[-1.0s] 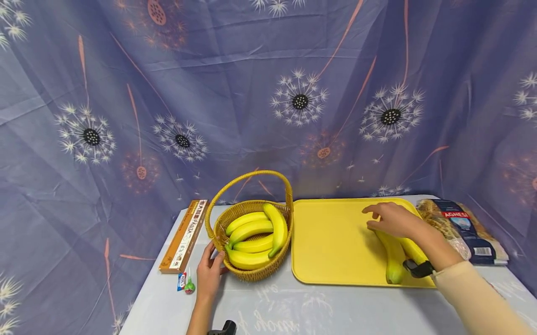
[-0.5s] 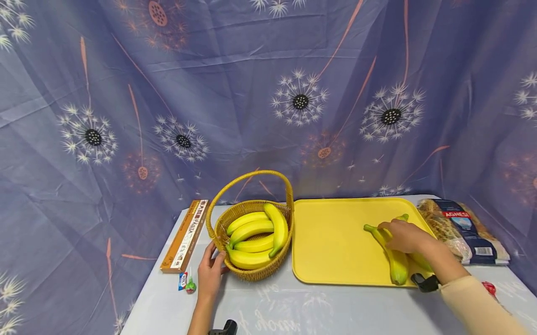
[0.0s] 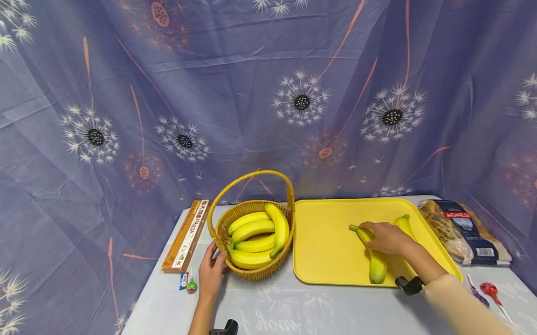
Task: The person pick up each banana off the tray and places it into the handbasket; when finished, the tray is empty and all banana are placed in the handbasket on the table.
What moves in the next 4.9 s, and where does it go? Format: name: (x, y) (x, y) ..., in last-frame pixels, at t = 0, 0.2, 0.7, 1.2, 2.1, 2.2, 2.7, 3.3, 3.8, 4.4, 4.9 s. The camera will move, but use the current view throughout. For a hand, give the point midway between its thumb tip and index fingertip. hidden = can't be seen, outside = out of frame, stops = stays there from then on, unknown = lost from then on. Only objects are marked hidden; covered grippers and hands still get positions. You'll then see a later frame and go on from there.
yellow banana: (374, 251) (365, 248) (344, 237) (317, 229) (278, 226) (273, 226) (265, 231) stops
right hand: (365, 238) (355, 234) (330, 222) (302, 215) (263, 211) (260, 211) (253, 215) (255, 219) (255, 219) (275, 220) (333, 227)

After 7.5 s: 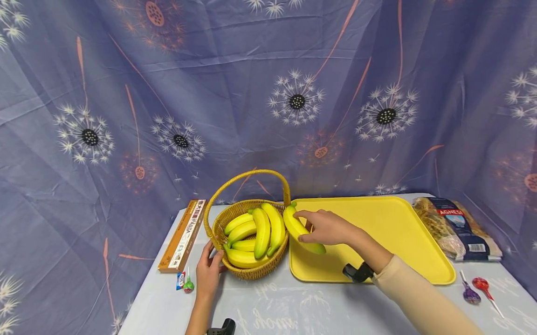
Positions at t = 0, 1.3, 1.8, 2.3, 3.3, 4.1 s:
yellow banana: (299, 233) (239, 234) (228, 240) (227, 240) (228, 234) (228, 234)
left hand: (216, 246) (216, 245) (216, 245) (216, 245) (206, 252) (273, 240)
right hand: (297, 230) (235, 226) (226, 234) (223, 236) (253, 226) (331, 235)

